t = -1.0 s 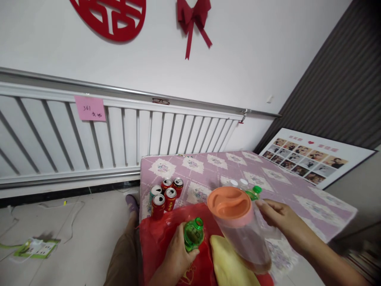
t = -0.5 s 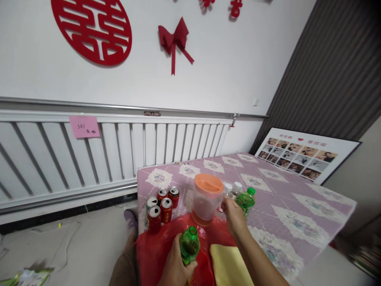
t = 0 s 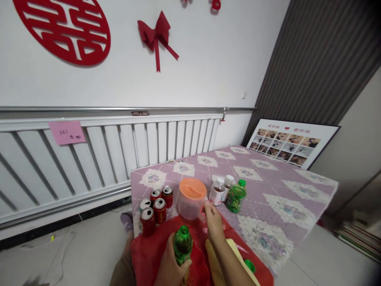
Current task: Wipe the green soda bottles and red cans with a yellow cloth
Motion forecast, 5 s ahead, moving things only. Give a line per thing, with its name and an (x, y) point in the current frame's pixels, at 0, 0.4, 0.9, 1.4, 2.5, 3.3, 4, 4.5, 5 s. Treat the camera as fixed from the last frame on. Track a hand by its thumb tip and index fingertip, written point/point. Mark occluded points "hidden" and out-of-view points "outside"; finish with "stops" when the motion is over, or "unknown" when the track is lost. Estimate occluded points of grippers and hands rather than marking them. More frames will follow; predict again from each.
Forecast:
green bottle cap: (249, 266) (250, 267) (250, 267) (252, 267) (186, 225) stops
right hand: (205, 202)/(202, 207) (233, 244)/(230, 238) (254, 274)/(243, 255) (250, 268)/(244, 261) (184, 230)/(185, 221) (186, 233)/(184, 224) (185, 232)/(179, 221) (185, 231)/(180, 224) (182, 229)/(186, 231)

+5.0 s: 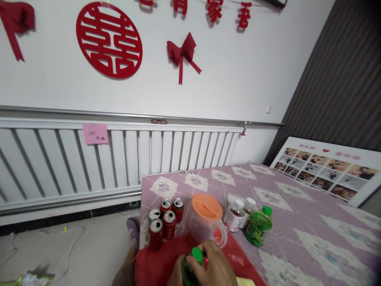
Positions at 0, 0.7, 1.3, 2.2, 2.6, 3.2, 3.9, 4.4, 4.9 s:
right hand: (193, 255)/(197, 258) (196, 259)/(193, 251) (197, 258)/(193, 241) (194, 257)/(193, 248) (194, 259)/(192, 240) (199, 259)/(196, 240) (190, 257)/(196, 248) (192, 258)/(194, 249) (197, 260)/(193, 244)

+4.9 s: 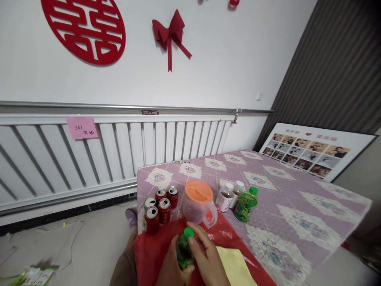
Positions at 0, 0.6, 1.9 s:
yellow cloth: (235, 268) (235, 268) (242, 283)
left hand: (193, 267)/(186, 236) (195, 267)/(188, 236) (187, 266)/(178, 238)
right hand: (190, 237)/(186, 224) (195, 233)/(188, 227) (224, 265)/(220, 247)

